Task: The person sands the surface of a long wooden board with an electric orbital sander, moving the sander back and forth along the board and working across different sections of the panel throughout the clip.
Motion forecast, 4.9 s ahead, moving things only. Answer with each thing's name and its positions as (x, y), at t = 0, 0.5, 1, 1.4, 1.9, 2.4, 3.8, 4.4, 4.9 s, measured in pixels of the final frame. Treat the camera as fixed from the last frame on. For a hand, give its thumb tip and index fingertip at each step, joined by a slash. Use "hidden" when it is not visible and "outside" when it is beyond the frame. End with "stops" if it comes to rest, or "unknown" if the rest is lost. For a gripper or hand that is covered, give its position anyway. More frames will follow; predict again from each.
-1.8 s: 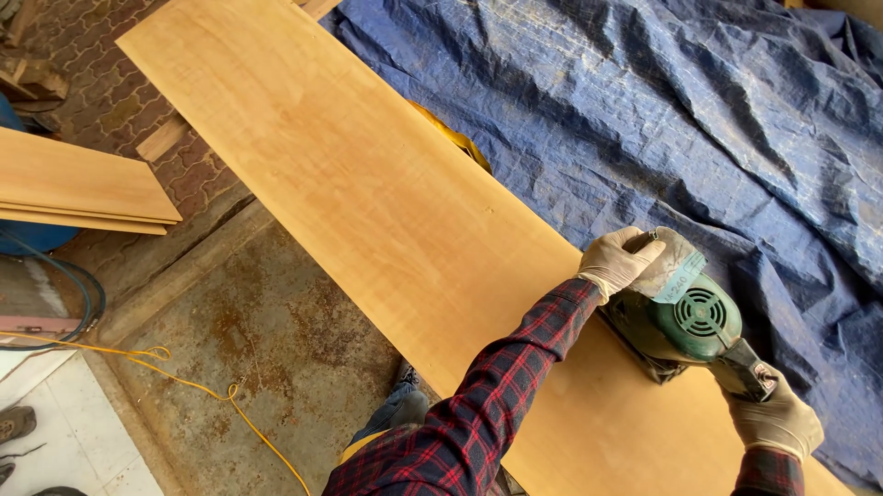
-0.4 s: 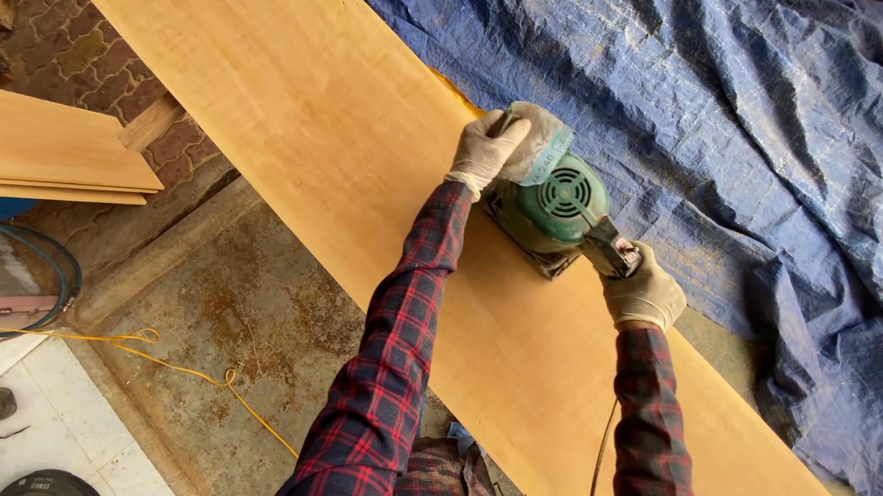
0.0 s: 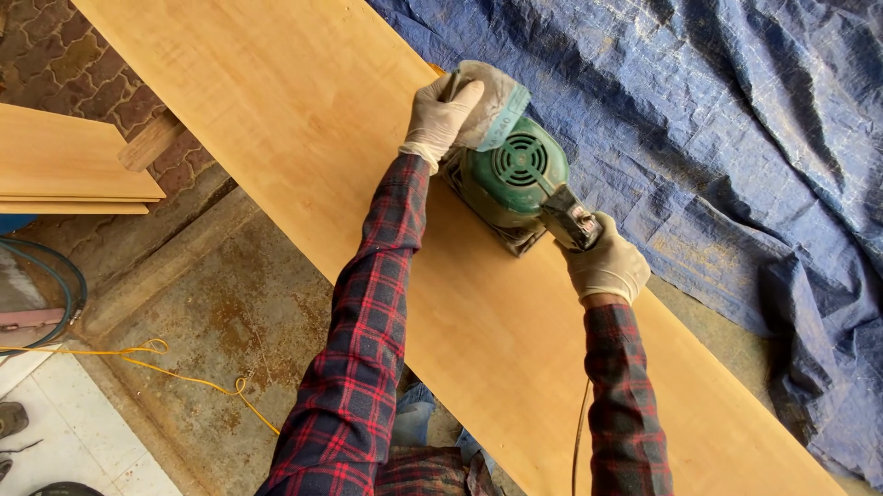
green electric orbital sander: (513, 175) (483, 143) (524, 179) (593, 217) (681, 281) (775, 371) (822, 417) (635, 310) (491, 219)
worn gray and blue sandpaper piece: (494, 107) (462, 71) (507, 112) (582, 151) (679, 218) (784, 314) (830, 373) (628, 250) (473, 150)
left hand: (477, 84)/(474, 98) (445, 50)/(448, 56) (491, 90)/(493, 94) (571, 128)/(568, 137) (671, 192)/(659, 204) (779, 289)/(751, 300) (826, 353)/(806, 345) (614, 229)/(609, 235) (456, 130)/(460, 125)
right hand: (558, 239)/(590, 221) (530, 223)/(556, 196) (571, 249)/(594, 225) (633, 288)/(657, 267) (712, 351)/(742, 331) (790, 436)/(826, 423) (818, 465)/(861, 469) (651, 378)/(691, 365) (522, 292)/(556, 275)

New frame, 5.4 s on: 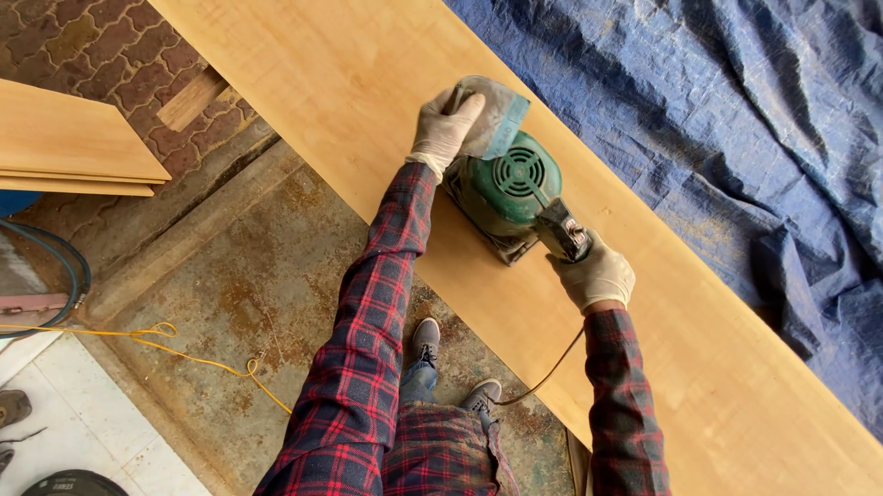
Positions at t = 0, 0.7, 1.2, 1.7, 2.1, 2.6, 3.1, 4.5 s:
green electric orbital sander: (513, 186) (620, 306) (629, 337) (535, 239) (487, 212) (517, 260) (634, 387) outside
worn gray and blue sandpaper piece: (497, 118) (615, 243) (631, 270) (534, 166) (481, 136) (509, 184) (638, 320) outside
left hand: (479, 98)/(478, 102) (605, 222)/(596, 229) (622, 252)/(613, 253) (520, 148)/(519, 151) (465, 117)/(467, 116) (494, 167)/(495, 166) (628, 300)/(624, 300) outside/(845, 492)
right hand: (547, 257)/(575, 237) (632, 377)/(666, 361) (623, 406)/(655, 407) (542, 317)/(574, 307) (506, 294)/(534, 274) (544, 346)/(572, 316) (647, 468)/(678, 441) outside

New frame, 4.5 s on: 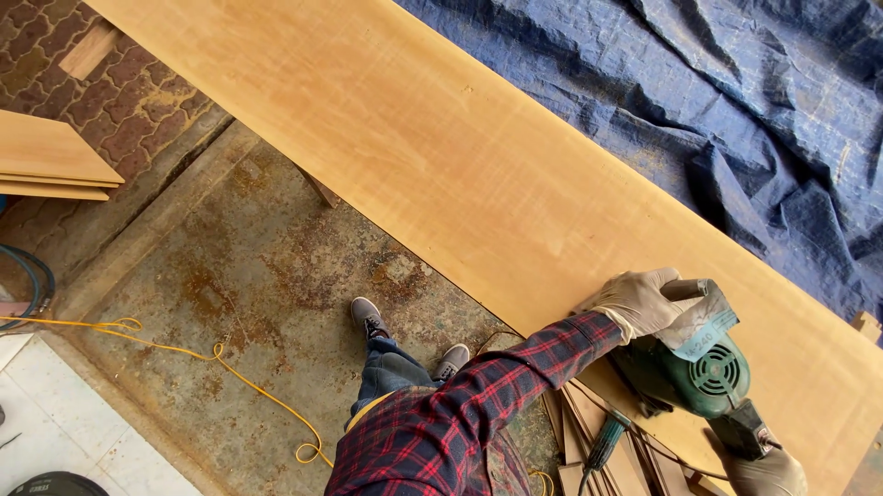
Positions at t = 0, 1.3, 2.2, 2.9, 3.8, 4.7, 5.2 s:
green electric orbital sander: (701, 376) (418, 196) (567, 232) (724, 368) (677, 351) (517, 218) (444, 181)
worn gray and blue sandpaper piece: (700, 321) (397, 135) (565, 169) (735, 308) (679, 295) (500, 151) (412, 120)
left hand: (707, 309)/(680, 297) (383, 117)/(386, 114) (558, 146)/(553, 151) (734, 287)/(715, 284) (678, 275)/(663, 272) (491, 132)/(489, 142) (400, 103)/(401, 116)
right hand: (709, 434)/(734, 429) (462, 250)/(486, 228) (600, 300)/(625, 282) (723, 427)/(759, 434) unknown

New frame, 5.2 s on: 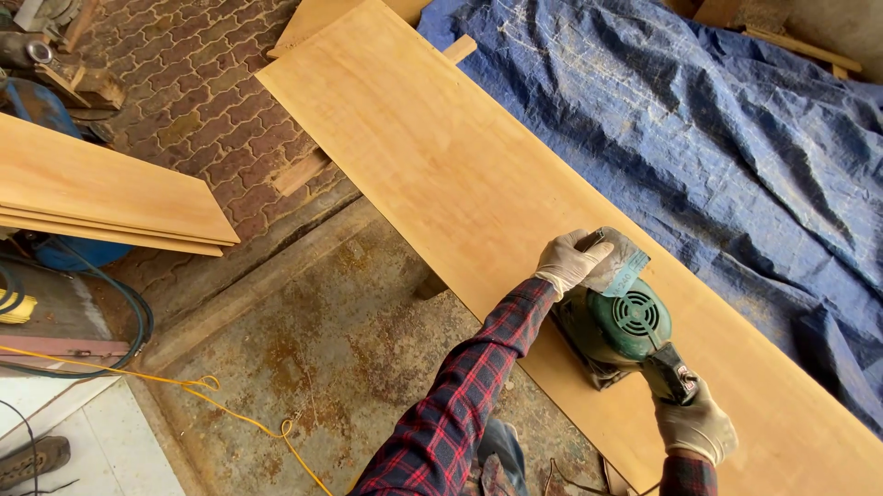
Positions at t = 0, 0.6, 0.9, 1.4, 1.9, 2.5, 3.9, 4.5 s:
green electric orbital sander: (628, 322) (590, 275) (557, 244) (500, 178) (451, 122) (486, 154) (684, 335) (612, 223)
worn gray and blue sandpaper piece: (618, 263) (578, 218) (546, 188) (494, 129) (450, 82) (482, 112) (671, 264) (602, 170)
left hand: (613, 247)/(602, 253) (571, 202)/(564, 208) (539, 173)/(534, 181) (489, 117)/(490, 119) (448, 65)/(451, 63) (480, 93)/(484, 91) (674, 248)/(669, 246) (600, 154)/(594, 161)
right hand: (653, 384)/(685, 383) (612, 332)/(641, 329) (582, 298)/(607, 292) (521, 226)/(545, 219) (485, 176)/(503, 164) (518, 212)/(539, 197) (703, 406)/(732, 412) (640, 280)/(666, 272)

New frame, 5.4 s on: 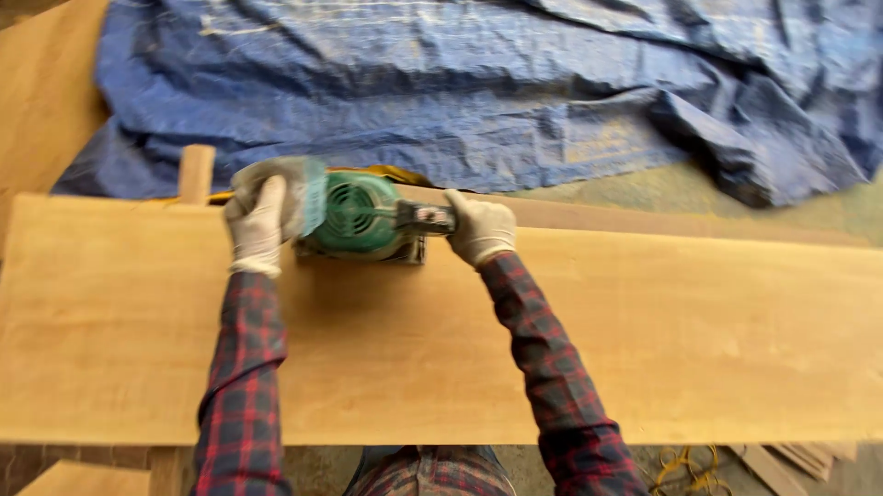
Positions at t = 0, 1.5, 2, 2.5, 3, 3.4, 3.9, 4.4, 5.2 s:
green electric orbital sander: (355, 220) (676, 243) (669, 232) (605, 236) (522, 218) (447, 213) (343, 224) (193, 249) (201, 238)
worn gray and blue sandpaper piece: (297, 194) (644, 233) (635, 225) (574, 216) (467, 201) (380, 195) (257, 201) (91, 211) (107, 202)
left hand: (274, 179)/(275, 171) (630, 221)/(616, 219) (626, 218)/(605, 214) (556, 202)/(547, 210) (445, 192)/(445, 207) (358, 188)/(365, 203) (230, 196)/(240, 199) (53, 211)/(61, 204) (67, 200)/(81, 204)
right hand: (449, 217)/(447, 196) (710, 256)/(727, 230) (704, 242)/(725, 218) unknown

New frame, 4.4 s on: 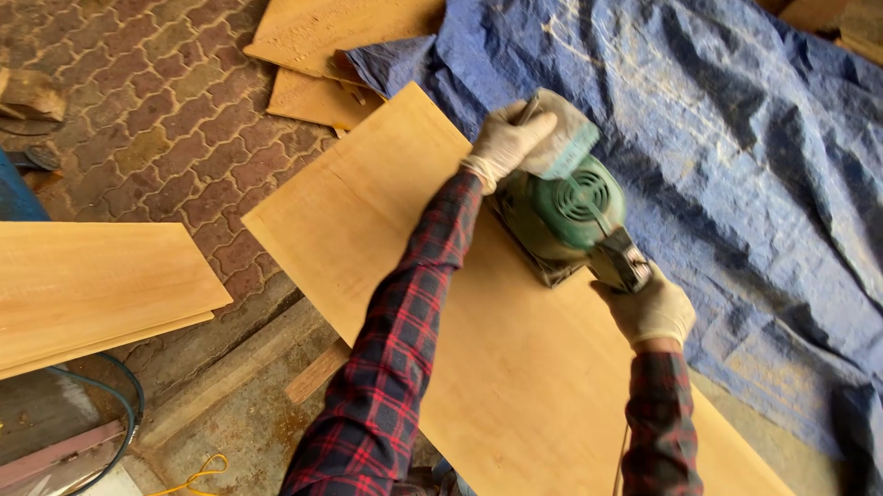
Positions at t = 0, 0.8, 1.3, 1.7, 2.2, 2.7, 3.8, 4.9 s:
green electric orbital sander: (573, 211) (584, 209) (631, 282) (643, 351) (557, 261) (528, 225) (733, 495) outside
worn gray and blue sandpaper piece: (563, 136) (574, 139) (628, 215) (643, 285) (563, 192) (513, 153) (743, 439) outside
left hand: (550, 118)/(552, 117) (562, 119)/(559, 126) (616, 191)/(602, 203) (632, 258)/(612, 269) (556, 169)/(554, 174) (515, 135)/(512, 124) (744, 415)/(745, 412) outside
right hand: (593, 285)/(635, 267) (613, 284)/(641, 266) (651, 350)/(682, 334) (650, 416)/(683, 411) (574, 334)/(610, 323) (588, 313)/(593, 310) outside outside

